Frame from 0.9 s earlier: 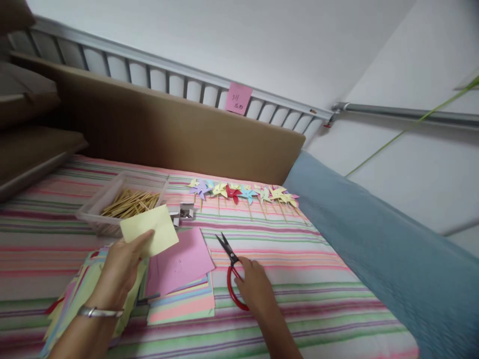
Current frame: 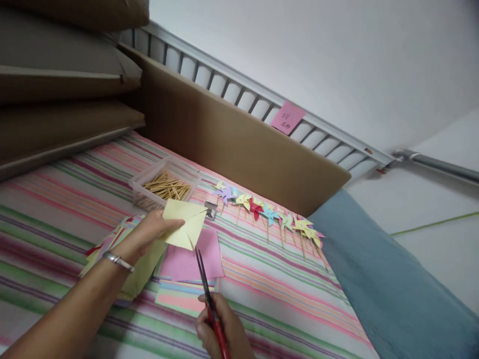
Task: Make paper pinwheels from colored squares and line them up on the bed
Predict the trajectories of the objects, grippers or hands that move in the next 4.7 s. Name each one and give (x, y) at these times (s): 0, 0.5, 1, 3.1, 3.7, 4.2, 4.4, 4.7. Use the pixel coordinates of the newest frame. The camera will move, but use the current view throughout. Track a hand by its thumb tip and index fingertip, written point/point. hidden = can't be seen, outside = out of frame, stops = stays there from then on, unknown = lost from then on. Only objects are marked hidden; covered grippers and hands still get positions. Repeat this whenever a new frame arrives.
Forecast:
pale yellow paper square with diagonal slits: (184, 223) (188, 231) (191, 236) (219, 263) (186, 226) (190, 230) stops
red-handled scissors: (210, 304) (211, 307) (208, 303) (250, 278) (214, 302) (209, 307) (208, 305) (207, 304)
left hand: (188, 222)/(188, 216) (191, 230)/(193, 225) (192, 235)/(195, 230) (217, 257)/(217, 260) (191, 226)/(190, 222) (193, 231)/(195, 227) stops
right hand: (194, 323)/(197, 302) (204, 312)/(197, 307) (191, 307)/(191, 304) (235, 271)/(241, 253) (197, 305)/(196, 291) (190, 307)/(190, 302) (190, 303)/(190, 299) (187, 300)/(188, 295)

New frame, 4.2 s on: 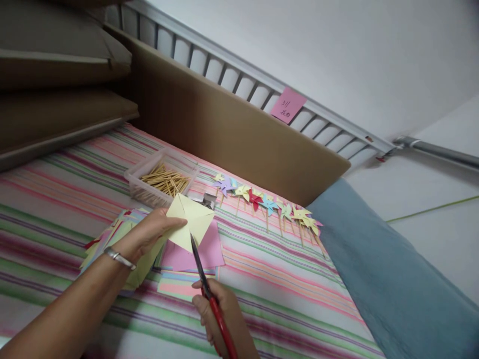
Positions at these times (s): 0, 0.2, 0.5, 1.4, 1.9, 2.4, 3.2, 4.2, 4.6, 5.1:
pale yellow paper square with diagonal slits: (189, 221) (191, 222) (191, 222) (191, 222) (191, 222) (191, 221) (201, 250) (211, 245) (186, 217) (188, 220)
red-handled scissors: (210, 294) (210, 292) (208, 291) (207, 289) (207, 289) (207, 288) (250, 279) (240, 268) (213, 287) (211, 288)
left hand: (193, 222)/(194, 218) (193, 223)/(195, 220) (193, 223)/(195, 220) (193, 221)/(194, 218) (193, 221)/(194, 218) (193, 222)/(194, 218) (201, 248)/(204, 246) (216, 243)/(218, 241) (190, 219)/(191, 214) (192, 219)/(193, 217)
right hand: (191, 295)/(192, 290) (192, 291)/(192, 287) (188, 289)/(189, 284) (190, 289)/(190, 284) (188, 289)/(189, 285) (187, 289)/(188, 286) (234, 276)/(235, 260) (227, 259)/(233, 247) (196, 293)/(194, 279) (193, 291)/(193, 283)

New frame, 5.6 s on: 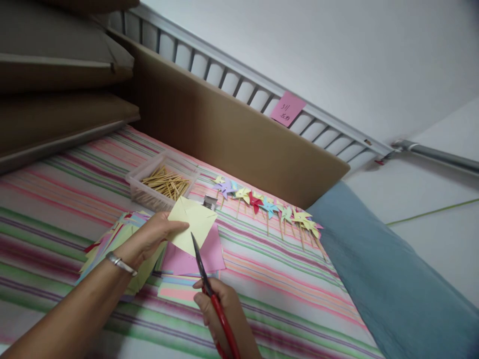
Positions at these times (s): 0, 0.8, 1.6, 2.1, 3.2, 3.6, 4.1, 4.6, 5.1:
pale yellow paper square with diagonal slits: (191, 225) (208, 273) (208, 243) (192, 226) (194, 229) (193, 227) (192, 226) (203, 270) (220, 265)
red-handled scissors: (212, 292) (254, 281) (244, 277) (224, 295) (219, 294) (217, 303) (235, 285) (249, 277) (255, 277)
left hand: (193, 225)/(196, 222) (207, 269)/(213, 269) (212, 241)/(212, 236) (194, 226)/(195, 224) (197, 228)/(198, 225) (196, 226)/(196, 223) (194, 226)/(195, 223) (203, 265)/(209, 264) (219, 255)/(220, 255)
right hand: (196, 295)/(195, 290) (234, 276)/(236, 259) (225, 267)/(228, 255) (206, 291)/(202, 286) (200, 294)/(198, 291) (204, 305)/(198, 292) (238, 296)/(228, 266) (236, 267)/(236, 260) (234, 267)/(236, 258)

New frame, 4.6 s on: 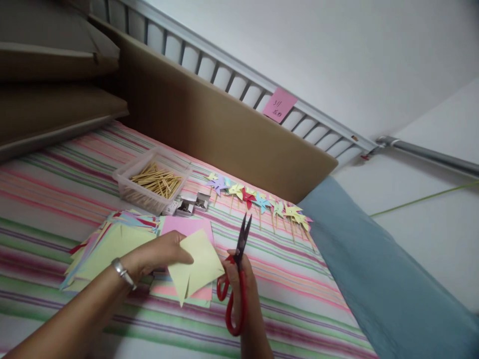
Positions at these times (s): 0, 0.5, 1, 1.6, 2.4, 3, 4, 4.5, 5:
pale yellow paper square with diagonal slits: (195, 265) (211, 260) (198, 240) (204, 260) (226, 245) (202, 243) (206, 249) (205, 250) (211, 270)
red-handled scissors: (237, 270) (241, 270) (225, 275) (238, 279) stops
left hand: (195, 261)/(200, 260) (210, 250)/(212, 250) (201, 237)/(202, 231) (209, 257)/(210, 256) (208, 241)/(216, 242) (206, 242)/(206, 240) (211, 251)/(214, 251) (214, 254)/(216, 248) (214, 274)/(217, 266)
right hand: (228, 261)/(228, 254) (226, 262)/(228, 253) (226, 275)/(223, 253) (235, 260)/(237, 248) (235, 265)/(228, 257) (204, 266)/(199, 264) (215, 260)/(214, 266) (215, 261)/(216, 267) (212, 271)/(218, 249)

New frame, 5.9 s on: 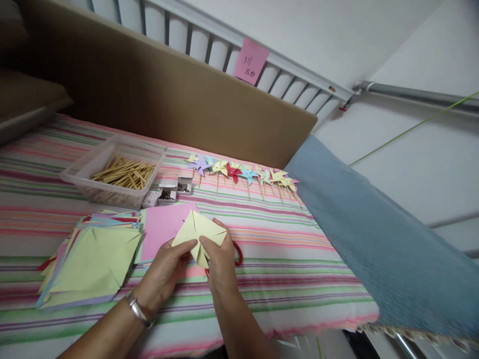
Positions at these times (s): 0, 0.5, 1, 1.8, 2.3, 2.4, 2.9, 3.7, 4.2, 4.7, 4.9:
pale yellow paper square with diagonal slits: (198, 235) (179, 225) (179, 226) (191, 232) (193, 231) (193, 232) (194, 241) (200, 239) (182, 231) (191, 235) (194, 237)
left hand: (201, 239)/(201, 233) (182, 226)/(182, 224) (180, 225)/(181, 222) (194, 236)/(194, 232) (199, 235)/(200, 230) (198, 236)/(198, 231) (195, 245)/(197, 238) (201, 243)/(201, 243) (180, 230)/(176, 229) (189, 238)/(187, 239) (192, 240)/(190, 241)
right hand: (202, 236)/(214, 220) (203, 245)/(193, 231) (196, 247)/(185, 236) (195, 240)/(197, 250) (198, 237)/(201, 249) (197, 238)/(200, 250) (206, 245)/(209, 224) (201, 241)/(208, 221) (203, 249)/(191, 238) (197, 246)/(194, 252) (197, 245)/(197, 253)

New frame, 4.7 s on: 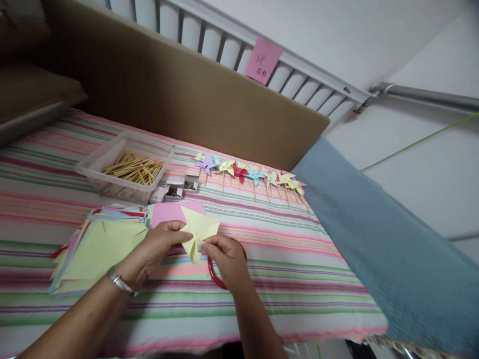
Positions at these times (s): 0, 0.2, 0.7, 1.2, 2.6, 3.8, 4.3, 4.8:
pale yellow paper square with diagonal slits: (198, 232) (200, 235) (201, 236) (201, 237) (205, 235) (196, 238) (198, 241) (199, 242)
left hand: (196, 236)/(193, 236) (199, 238)/(196, 239) (200, 239)/(197, 242) (201, 242)/(196, 244) (207, 239)/(208, 238) (195, 238)/(191, 238) (197, 243)/(195, 243) (200, 243)/(195, 246)
right hand: (203, 245)/(200, 250) (203, 243)/(203, 251) (204, 241)/(206, 250) (203, 242)/(205, 249) (204, 237)/(214, 217) (201, 247)/(199, 252) (200, 248)/(203, 252) (202, 246)/(205, 252)

